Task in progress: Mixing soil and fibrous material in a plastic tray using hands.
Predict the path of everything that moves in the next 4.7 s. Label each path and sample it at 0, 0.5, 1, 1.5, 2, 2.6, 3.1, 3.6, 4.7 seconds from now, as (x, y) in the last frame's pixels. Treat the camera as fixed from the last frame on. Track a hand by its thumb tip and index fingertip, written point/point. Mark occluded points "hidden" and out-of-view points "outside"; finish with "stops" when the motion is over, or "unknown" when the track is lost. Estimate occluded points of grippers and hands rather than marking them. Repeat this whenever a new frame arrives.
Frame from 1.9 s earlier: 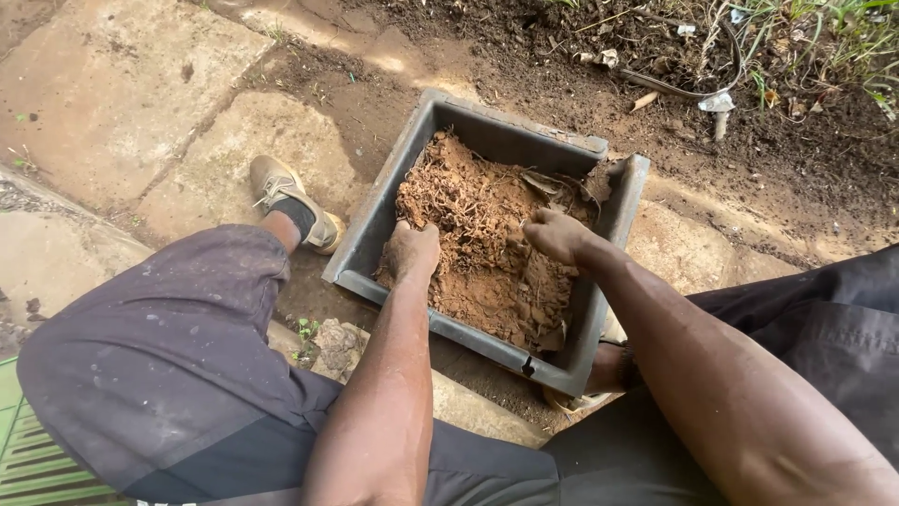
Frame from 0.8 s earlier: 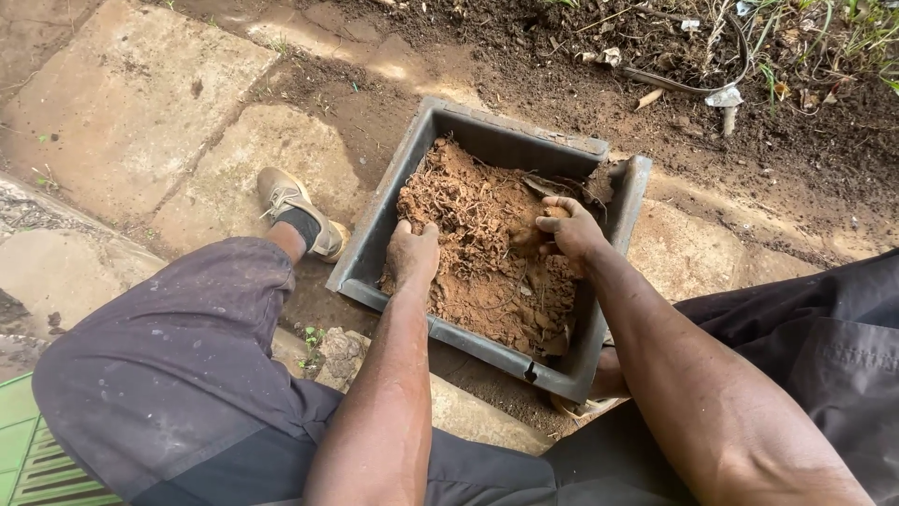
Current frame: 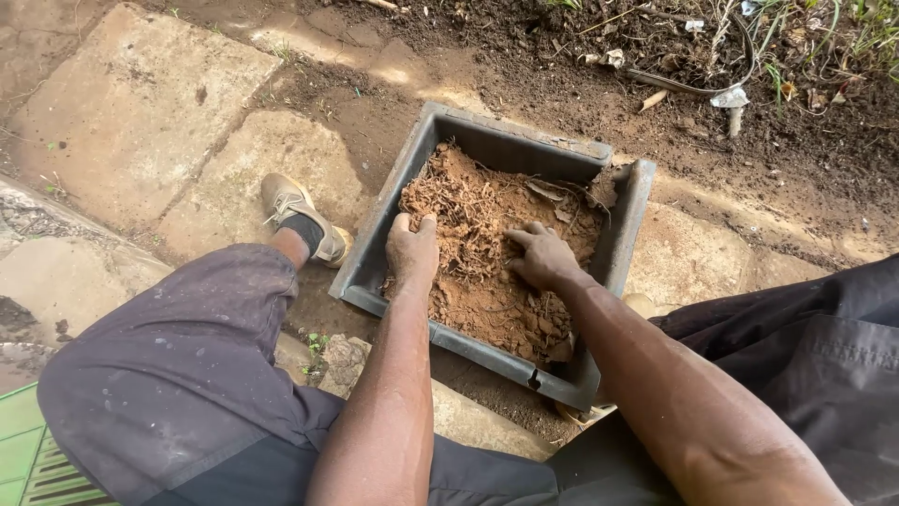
left hand: (425, 220)/(417, 223) (424, 220)/(410, 221) (424, 223)/(413, 222) (427, 223)/(416, 223) (426, 224)/(416, 224) (429, 223)/(417, 226) (433, 224)/(423, 229) (440, 229)/(431, 234) (423, 251)/(417, 244)
right hand: (516, 270)/(508, 241) (543, 236)/(555, 242) (514, 264)/(524, 256) (542, 209)/(544, 245) (530, 228)/(538, 224) (532, 224)/(534, 199) (547, 219)/(540, 208) (540, 208)/(536, 215) (526, 320)/(547, 312)

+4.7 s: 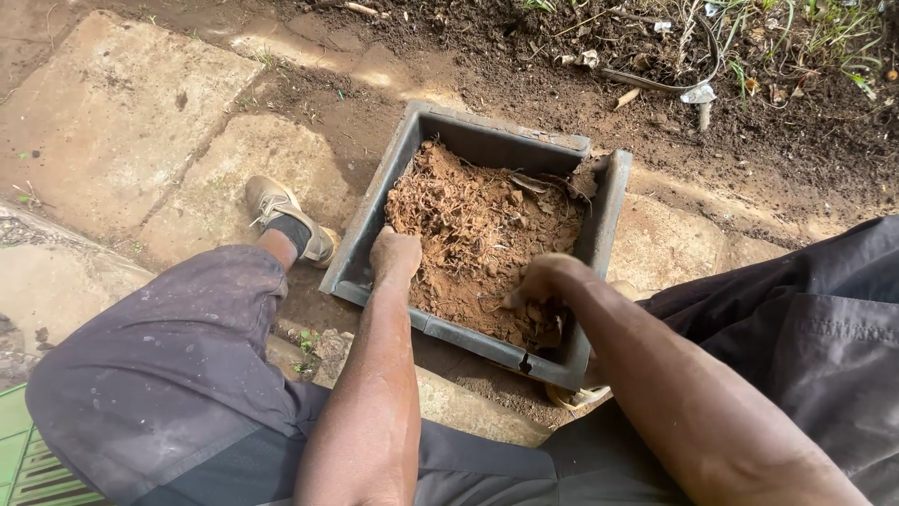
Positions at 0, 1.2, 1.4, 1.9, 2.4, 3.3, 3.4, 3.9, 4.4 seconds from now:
left hand: (408, 247)/(401, 240) (419, 263)/(418, 258) (419, 255)/(417, 249) (417, 239)/(420, 234) (418, 249)/(416, 244) (427, 254)/(424, 248) (428, 254)/(425, 250) (442, 285)/(414, 257) (423, 264)/(425, 265)
right hand: (512, 311)/(532, 302) (513, 220)/(519, 228) (523, 228)/(520, 226) (524, 217)/(529, 233) (503, 241)/(506, 218) (519, 227)/(530, 246) (519, 221)/(526, 246) (503, 275)/(522, 234) (501, 223)/(507, 217)

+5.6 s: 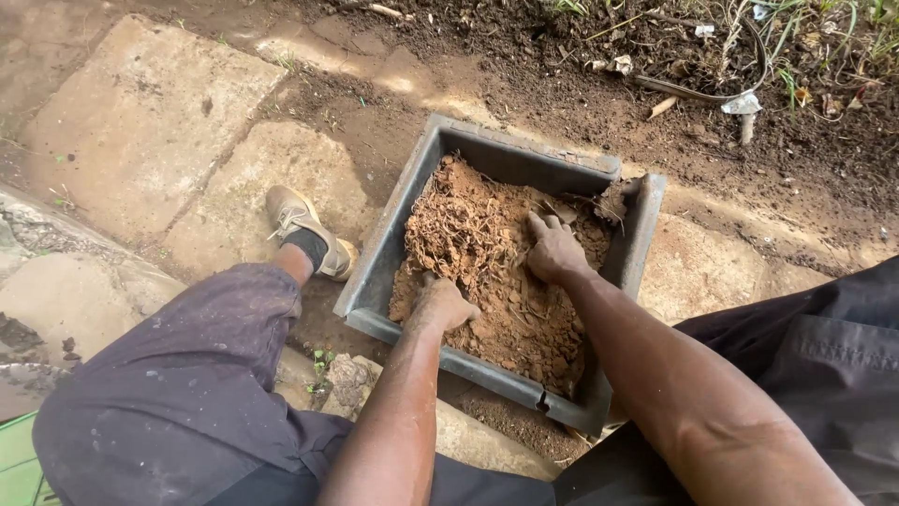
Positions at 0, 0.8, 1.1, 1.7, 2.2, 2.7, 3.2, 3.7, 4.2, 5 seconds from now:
clump of fibrous roots: (457, 232) (457, 232) (457, 232) (457, 232) (457, 232) (457, 232) (460, 233) (573, 226) (550, 248) (568, 239)
reddish-brown soil: (508, 302) (497, 295) (498, 295) (499, 297) (498, 296) (495, 296) (494, 307) (479, 283) (485, 284) (474, 281)
left hand: (476, 317)/(446, 295) (473, 311)/(444, 292) (469, 307)/(443, 284) (468, 302)/(444, 287) (468, 300)/(444, 287) (446, 295)/(439, 289) (458, 239)/(432, 243) (518, 281)/(527, 264) (452, 276)/(421, 264) (462, 272)/(443, 260)
right hand: (537, 252)/(530, 220) (526, 257)/(543, 265) (527, 255)/(541, 272) (527, 252)/(537, 267) (538, 259)/(536, 252) (536, 240)/(533, 255) (480, 235)/(512, 213) (568, 211)/(582, 197) (536, 207)/(562, 205) (439, 242)/(435, 226)

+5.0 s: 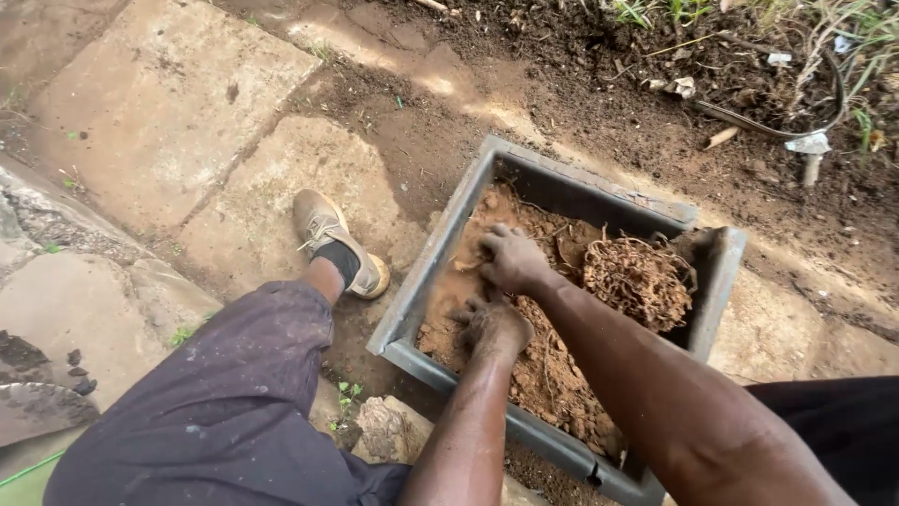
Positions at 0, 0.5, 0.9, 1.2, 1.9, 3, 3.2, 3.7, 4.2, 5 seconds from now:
reddish-brown soil: (527, 323) (531, 324) (521, 320) (522, 325) (538, 345) (529, 329) (527, 333) (522, 327) stops
left hand: (517, 315)/(493, 296) (502, 273)/(504, 266) (491, 257)/(487, 221) (491, 279)/(489, 255) (519, 287)/(514, 287) (509, 311)/(515, 312) (501, 304)/(504, 303) (472, 321)/(458, 304) (475, 309)/(472, 283) (479, 262)/(479, 274)
right hand: (487, 274)/(483, 255) (524, 322)/(533, 314) (524, 344)/(544, 331) (525, 345)/(545, 331) (520, 340)/(538, 327) (556, 304)/(552, 343) (547, 305)/(541, 299) (561, 284)/(552, 311) (562, 310)/(561, 298) (568, 294)/(562, 284)

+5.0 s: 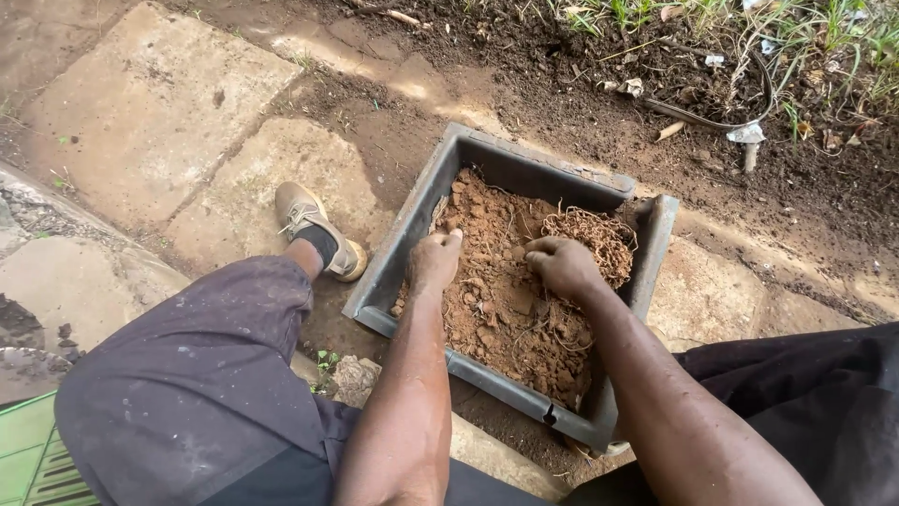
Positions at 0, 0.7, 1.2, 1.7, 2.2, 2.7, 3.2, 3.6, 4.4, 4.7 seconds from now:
dark grey plastic tray: (511, 284) (520, 284) (539, 259) (552, 264) stops
reddish-brown soil: (497, 288) (505, 284) (505, 284) (504, 272) (489, 280) (496, 267) (511, 268) (513, 271) stops
left hand: (454, 233)/(455, 247) (414, 243)/(408, 234) (406, 260)/(404, 258) (483, 265)/(479, 259) (428, 288)/(427, 290) (457, 276)/(463, 269) (498, 301)/(456, 265) (464, 266)/(462, 265) (464, 278)/(469, 271) (497, 280)/(501, 274)
right hand: (532, 260)/(528, 253) (639, 250)/(648, 241) (602, 200)/(616, 195) (569, 333)/(576, 344) (541, 297)/(552, 296) (524, 261)/(522, 259) (519, 300)/(559, 282) (537, 258)/(539, 249) (557, 253)/(555, 247) (538, 271)/(540, 277)

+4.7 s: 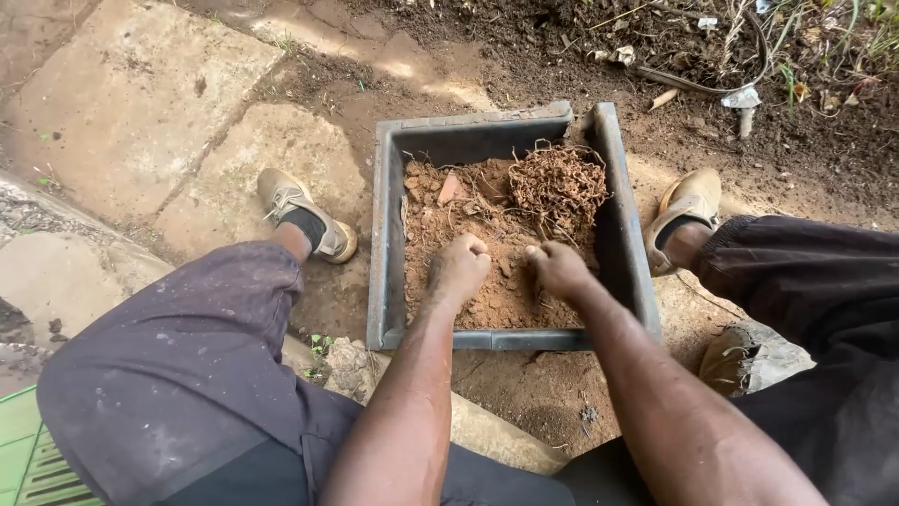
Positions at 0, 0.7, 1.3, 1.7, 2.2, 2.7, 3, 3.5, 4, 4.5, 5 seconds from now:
left hand: (485, 262)/(490, 256) (515, 270)/(515, 252) (483, 243)/(481, 227) (477, 230)/(475, 238) (473, 222)/(480, 220) (467, 215)/(482, 220) (468, 227)/(474, 220) (472, 226)/(475, 248) (468, 273)/(469, 270) (444, 287)/(446, 286) (451, 267)/(451, 250)
right hand: (527, 252)/(531, 258) (520, 253)/(510, 255) (544, 243)/(545, 243) (492, 275)/(505, 257) (511, 224)/(506, 221) (526, 210)/(509, 232) (523, 225)/(517, 223) (499, 260)/(506, 262) (512, 249)/(505, 244) (516, 251)/(504, 233) (511, 301)/(511, 287)

